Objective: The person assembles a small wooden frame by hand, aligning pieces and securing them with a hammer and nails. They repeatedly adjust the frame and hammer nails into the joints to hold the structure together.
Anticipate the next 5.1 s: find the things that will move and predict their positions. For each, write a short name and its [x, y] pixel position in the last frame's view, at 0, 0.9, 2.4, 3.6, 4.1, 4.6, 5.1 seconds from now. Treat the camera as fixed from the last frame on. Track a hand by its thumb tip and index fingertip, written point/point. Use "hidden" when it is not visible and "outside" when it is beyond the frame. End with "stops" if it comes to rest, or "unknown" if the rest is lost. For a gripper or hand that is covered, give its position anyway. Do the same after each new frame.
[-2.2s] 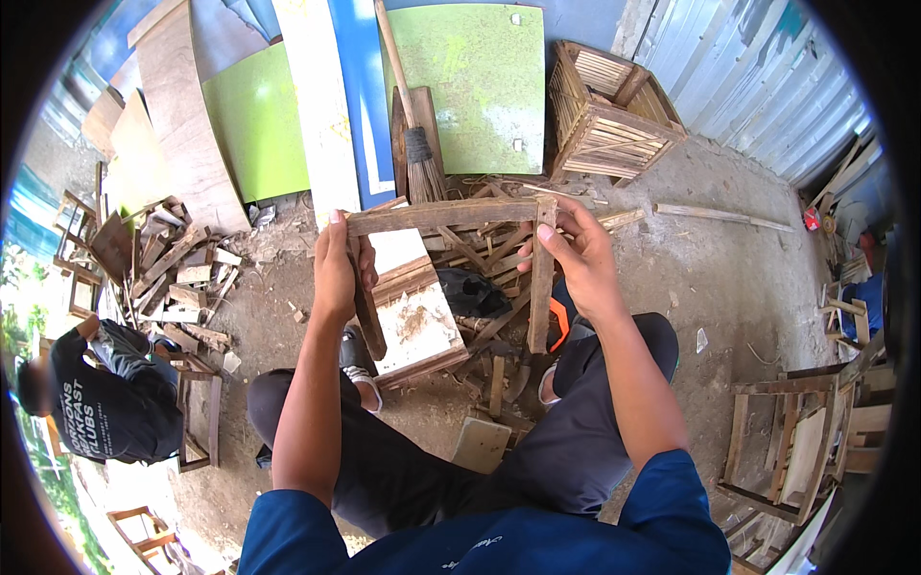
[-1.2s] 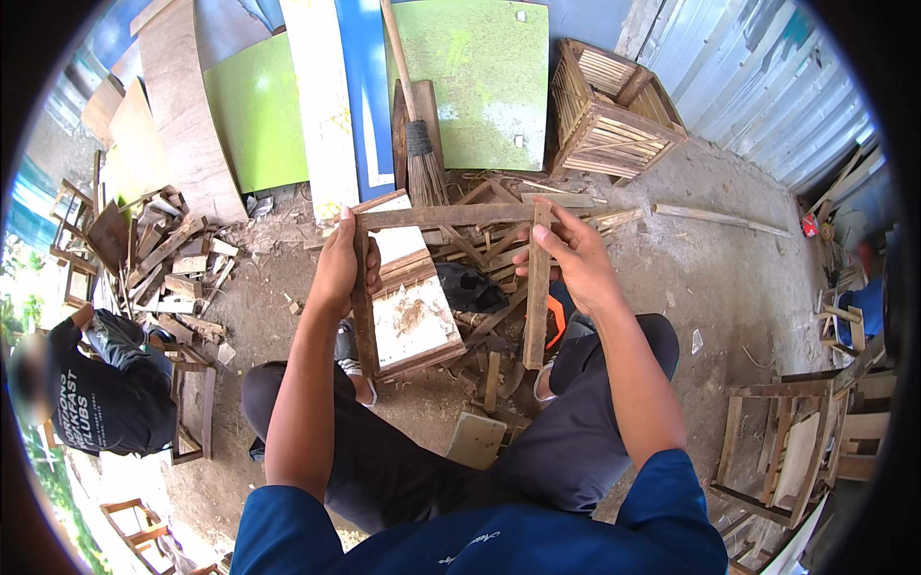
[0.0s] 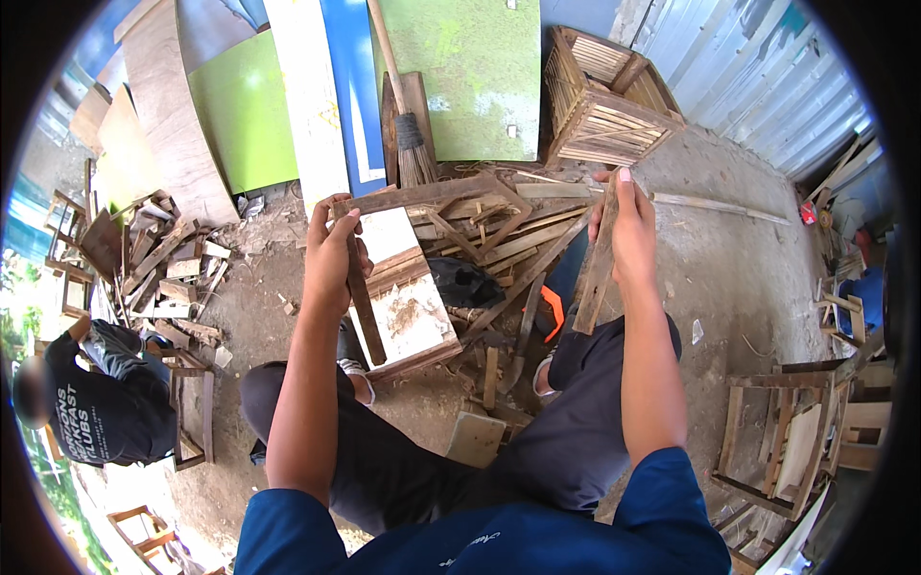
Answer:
L-shaped wooden frame piece: [396, 198] [385, 161] [384, 160] [363, 160] [358, 154] [341, 156] [345, 155]
square wooden frame: [479, 214] [479, 214] [467, 177] [444, 186] [443, 182] stops
left hand: [353, 214]/[345, 192] [362, 197]/[350, 186] [353, 203]/[365, 192] [328, 204]/[336, 198] [342, 193]/[311, 186] [328, 202]/[316, 190] [333, 198]/[331, 187]
right hand: [610, 169]/[595, 176] [502, 256]/[514, 262] [462, 252]/[481, 232] [436, 267]/[454, 245] [433, 268]/[454, 242] [432, 266]/[448, 248] [432, 267]/[454, 241]

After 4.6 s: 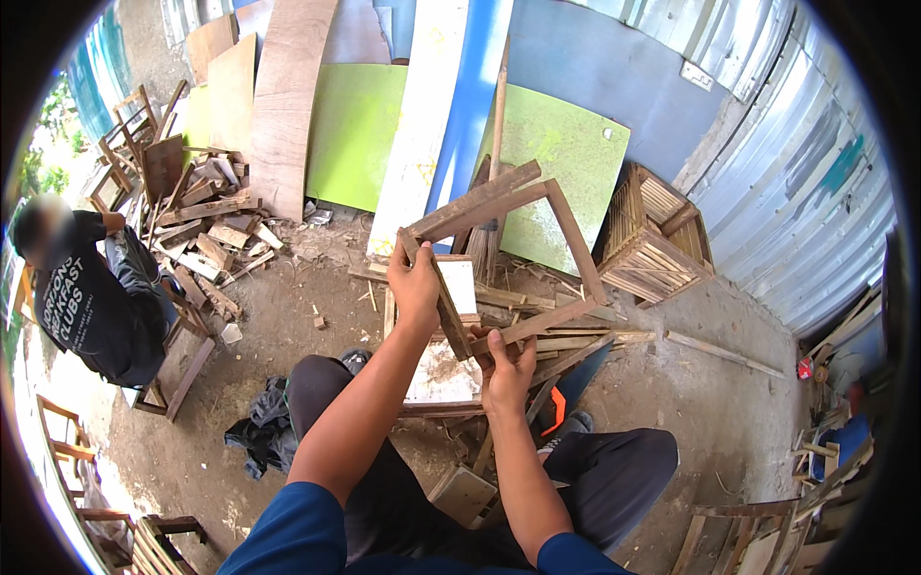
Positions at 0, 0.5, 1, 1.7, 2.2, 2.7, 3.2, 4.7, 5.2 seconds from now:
left hand: [427, 245]/[415, 231] [435, 244]/[433, 234] [437, 243]/[427, 230] [436, 244]/[422, 231] [433, 242]/[412, 227] [430, 241]/[414, 227] [432, 242]/[414, 224] [432, 244]/[404, 225] [436, 241]/[405, 219]

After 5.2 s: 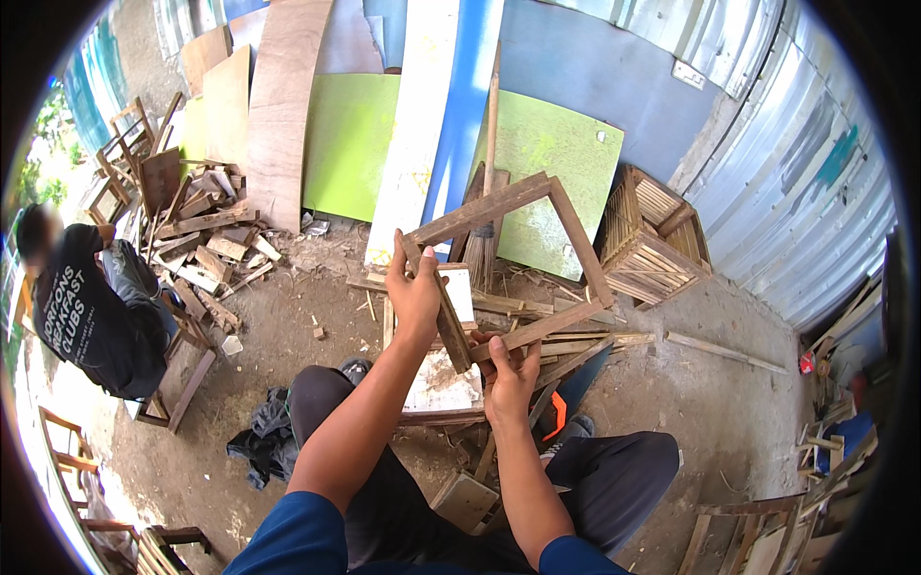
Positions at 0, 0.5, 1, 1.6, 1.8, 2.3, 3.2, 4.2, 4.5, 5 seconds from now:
L-shaped wooden frame piece: [453, 218] [452, 212] [458, 206] [472, 223] [462, 219] [445, 240] [449, 244] [468, 286] stops
short wooden strip: hidden hidden hidden hidden hidden hidden [582, 367] [549, 361] [551, 355] [540, 361]
square wooden frame: [520, 267] [527, 258] [542, 251] [563, 256] [571, 251] [579, 327] [554, 331] stops
left hand: [431, 251]/[399, 230] [428, 248]/[410, 231] [428, 252]/[422, 235] [428, 255]/[440, 248] [423, 253]/[429, 247] [403, 253]/[407, 252] [408, 245]/[405, 242] [409, 270]/[416, 265] stops
right hand: [495, 339]/[514, 324] [494, 340]/[521, 322] [496, 342]/[522, 333] [512, 330]/[529, 325] [529, 321]/[543, 317] [564, 354]/[566, 357] [572, 360]/[574, 361] [553, 326]/[556, 295] [554, 317]/[557, 290] [542, 325]/[542, 302]

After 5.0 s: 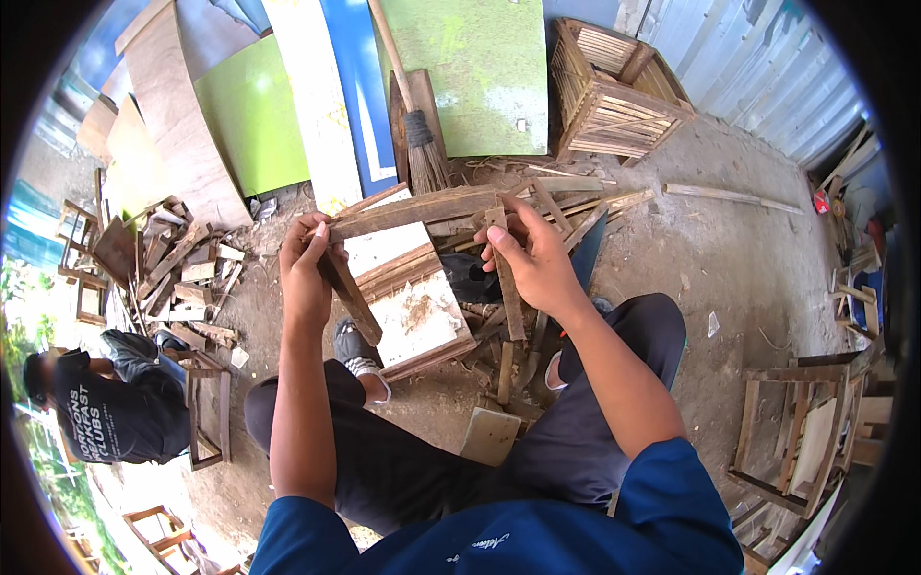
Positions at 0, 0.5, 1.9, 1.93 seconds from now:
L-shaped wooden frame piece: [389, 216] [394, 214] [365, 291] [365, 284]
short wooden strip: [505, 270] [507, 268] [445, 291] [445, 285]
left hand: [321, 224]/[326, 219] [326, 223]/[333, 219] [349, 307]/[347, 273] [348, 306]/[345, 271]
right hand: [490, 228]/[487, 199] [489, 232]/[491, 199] [432, 298]/[435, 263] [432, 298]/[434, 263]

